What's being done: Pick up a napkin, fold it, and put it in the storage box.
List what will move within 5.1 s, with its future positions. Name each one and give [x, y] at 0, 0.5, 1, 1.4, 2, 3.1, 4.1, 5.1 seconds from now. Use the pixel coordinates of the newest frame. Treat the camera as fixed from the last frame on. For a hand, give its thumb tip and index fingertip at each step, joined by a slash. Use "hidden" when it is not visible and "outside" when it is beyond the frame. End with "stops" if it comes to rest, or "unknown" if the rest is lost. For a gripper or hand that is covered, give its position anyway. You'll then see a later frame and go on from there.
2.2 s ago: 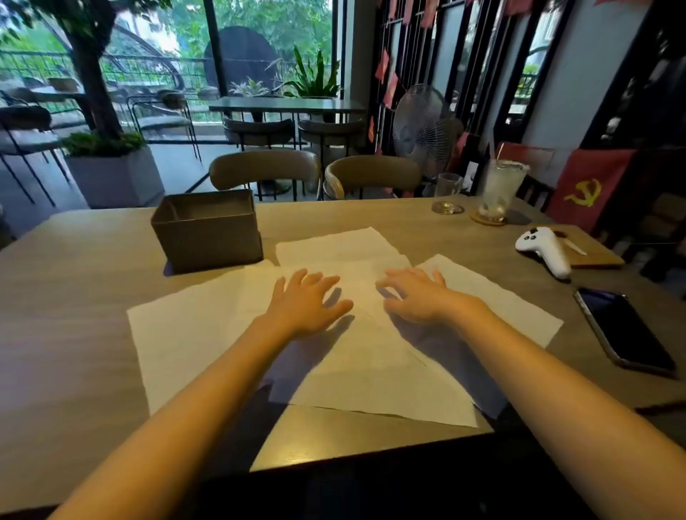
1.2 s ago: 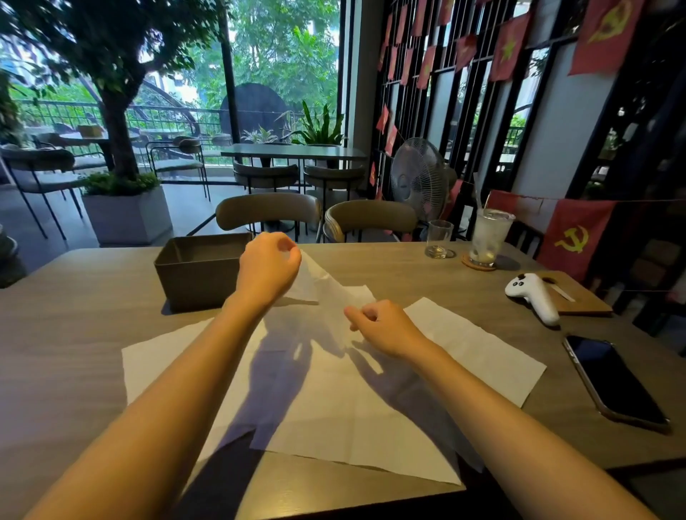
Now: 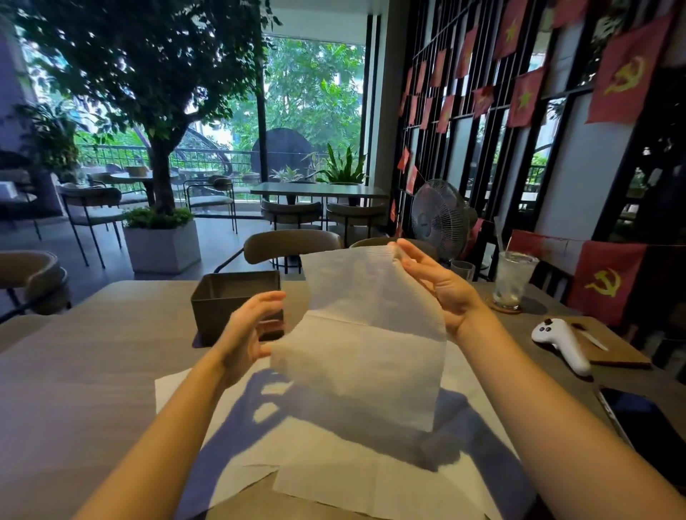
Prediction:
white paper napkin: [364, 332] [364, 325] [345, 322] [350, 298] [364, 295] [371, 317] [348, 319] [278, 294]
left hand: [286, 306]/[290, 298] [320, 314]/[325, 323] [309, 297]/[313, 306] [294, 296]/[309, 286] [295, 292]/[310, 289] [366, 307]/[369, 312] [351, 271]/[346, 260] [253, 266]/[258, 279]
right hand: [400, 261]/[394, 242] [418, 253]/[387, 266] [388, 343]/[382, 332] [419, 305]/[401, 295] [473, 244]/[413, 289] [408, 252]/[411, 216] [353, 290]/[350, 287] [295, 297]/[292, 304]

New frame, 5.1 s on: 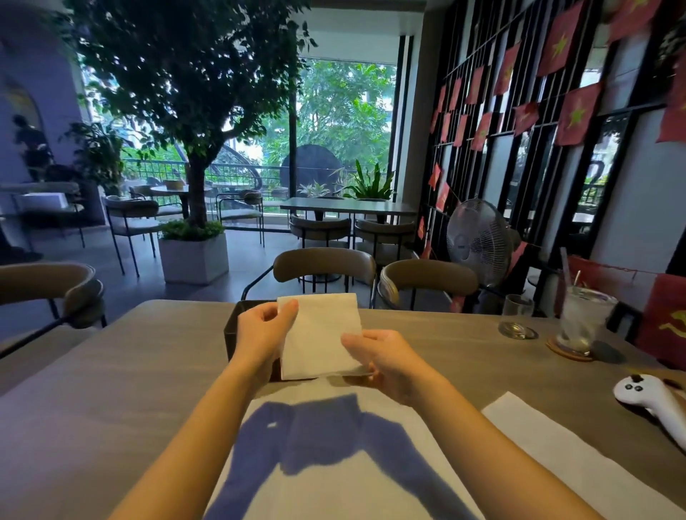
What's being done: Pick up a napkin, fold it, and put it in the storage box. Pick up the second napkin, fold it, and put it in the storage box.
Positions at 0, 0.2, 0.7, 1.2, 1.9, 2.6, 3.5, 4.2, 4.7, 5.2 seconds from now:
white paper napkin: [320, 336] [293, 297] [274, 307] [266, 315] [290, 343] stops
white paper napkin: [547, 461] [547, 461] [547, 461] [547, 461] [547, 461] [548, 505] [458, 345] [416, 328] [425, 303] [414, 325]
left hand: [294, 301]/[298, 315] [268, 299]/[254, 287] [258, 306]/[260, 327] [267, 312]/[252, 346] [366, 360]/[367, 362] [473, 474]/[462, 436] [457, 387]/[446, 393] [354, 318]/[360, 316] [336, 313]/[361, 303] [293, 257]/[360, 309]
right hand: [340, 340]/[335, 346] [321, 299]/[320, 297] [295, 312]/[299, 296] [289, 319]/[290, 317] [444, 370]/[454, 369] [562, 477]/[589, 457] [475, 298]/[483, 295] [500, 333]/[485, 318] [522, 327]/[506, 308] [506, 310]/[495, 316]

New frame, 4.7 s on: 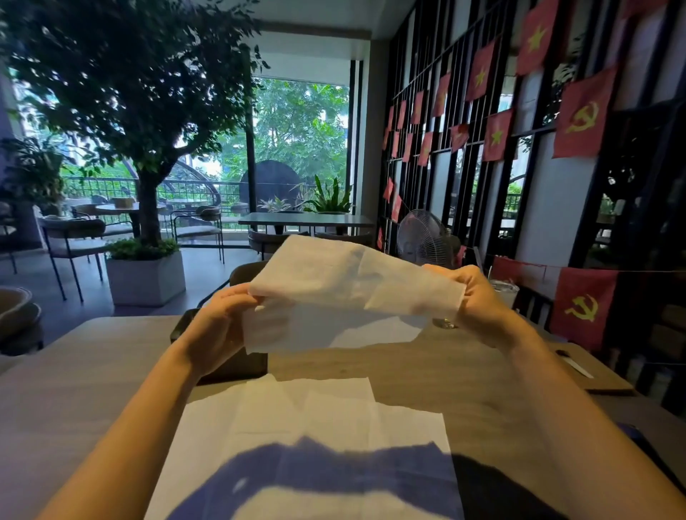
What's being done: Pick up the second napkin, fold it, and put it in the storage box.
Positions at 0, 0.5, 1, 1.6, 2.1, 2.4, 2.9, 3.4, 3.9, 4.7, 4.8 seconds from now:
white paper napkin: [348, 295] [340, 314] [346, 343] [349, 364] [338, 344] [337, 342] [344, 335] [347, 338] [356, 351] [304, 326] [287, 321]
left hand: [262, 302]/[286, 294] [226, 259]/[285, 300] [316, 338]/[307, 293] [345, 330]/[349, 337] [324, 306]/[329, 302] [320, 302]/[323, 298] [316, 301]/[319, 296] [314, 310]/[310, 303] [335, 327]/[342, 317] [285, 322]/[289, 321] [265, 316]/[271, 322]
right hand: [415, 305]/[401, 290] [401, 292]/[392, 298] [382, 294]/[374, 281] [393, 277]/[393, 280] [391, 304]/[379, 329] [364, 314]/[376, 286] [368, 303]/[375, 280] [374, 296]/[382, 278] [367, 294]/[374, 279] [321, 323]/[315, 326] [306, 317]/[299, 322]

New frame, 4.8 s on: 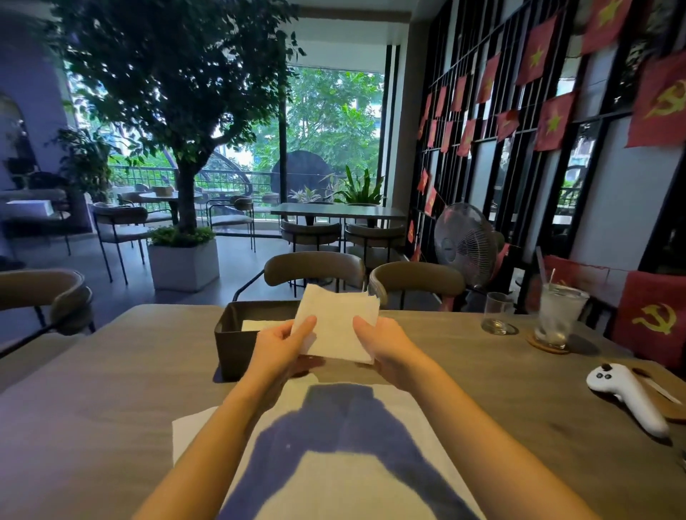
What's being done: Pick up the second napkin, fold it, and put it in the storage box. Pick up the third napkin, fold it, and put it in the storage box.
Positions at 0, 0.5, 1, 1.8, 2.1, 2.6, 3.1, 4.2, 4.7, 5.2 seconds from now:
white paper napkin: [337, 324] [267, 298] [265, 318] [266, 330] stops
white paper napkin: [407, 477] [407, 477] [407, 477] [407, 477] [407, 477] [432, 512] [421, 400] [374, 371] [388, 360] [391, 398]
left hand: [314, 317]/[319, 324] [243, 299]/[246, 301] [246, 322]/[245, 326] [304, 311]/[303, 317] [368, 404]/[360, 384] [384, 445]/[364, 389] [359, 369]/[360, 380] [325, 354]/[332, 346] [313, 330]/[333, 323] [331, 345]/[355, 332]
right hand: [355, 319]/[345, 324] [286, 296]/[294, 299] [289, 324]/[294, 316] [313, 308]/[318, 305] [388, 396]/[409, 385] [435, 444]/[449, 432] [434, 333]/[448, 339] [435, 358]/[422, 343] [482, 333]/[445, 334] [451, 289]/[429, 346]

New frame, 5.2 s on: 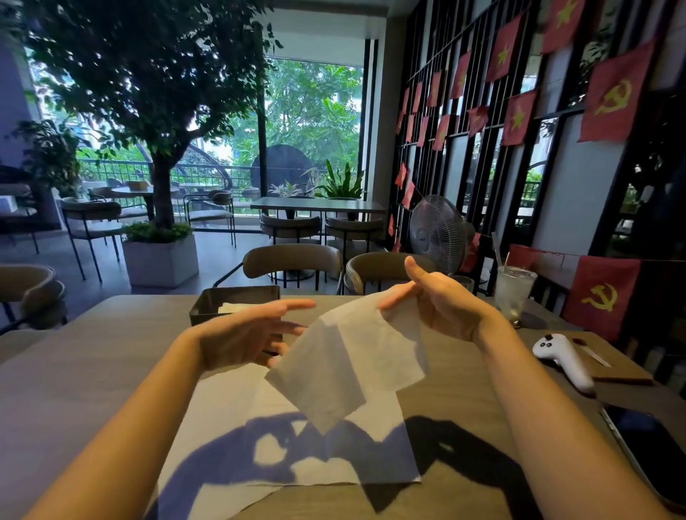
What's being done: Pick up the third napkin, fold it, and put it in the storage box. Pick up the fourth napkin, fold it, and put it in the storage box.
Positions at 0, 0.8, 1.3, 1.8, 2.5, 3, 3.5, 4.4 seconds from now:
white paper napkin: [348, 359] [330, 365] [334, 354] [323, 338] [243, 277] [229, 296] [234, 298] [237, 308]
white paper napkin: [319, 440] [319, 440] [319, 440] [319, 440] [319, 440] [319, 440] [319, 440] [334, 424]
left hand: [293, 312]/[319, 306] [341, 300]/[341, 325] [342, 291]/[332, 289] [316, 297]/[322, 298] [227, 268]/[229, 272] [211, 304]/[218, 312] [232, 291]/[226, 311] [306, 404]/[302, 378]
right hand: [401, 263]/[383, 314] [377, 289]/[363, 304] [342, 317]/[345, 323] [335, 313]/[334, 320] [271, 279]/[280, 277] [256, 310]/[264, 300] [262, 291]/[265, 294] [342, 390]/[354, 378]

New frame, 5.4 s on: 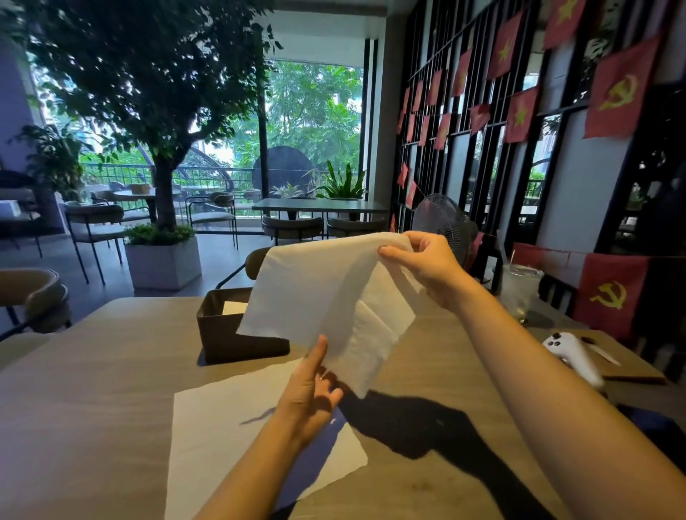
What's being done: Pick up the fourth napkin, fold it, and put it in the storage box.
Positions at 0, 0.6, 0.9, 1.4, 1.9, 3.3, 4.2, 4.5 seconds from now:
white paper napkin: [338, 300] [327, 349] [331, 355] [346, 302] [339, 326] [358, 343] [281, 314] [253, 291]
left hand: [327, 341]/[337, 341] [275, 334]/[279, 334] [273, 331]/[280, 329] [271, 301]/[287, 288] [262, 275]/[291, 299] [341, 316]/[351, 315] [248, 305]/[257, 319] [220, 274]/[222, 278]
right hand: [380, 251]/[382, 250] [361, 329]/[362, 325] [374, 350]/[370, 333] [397, 291]/[393, 283] [415, 282]/[397, 290] [365, 282]/[360, 282] [300, 304]/[302, 310] [273, 279]/[272, 284]

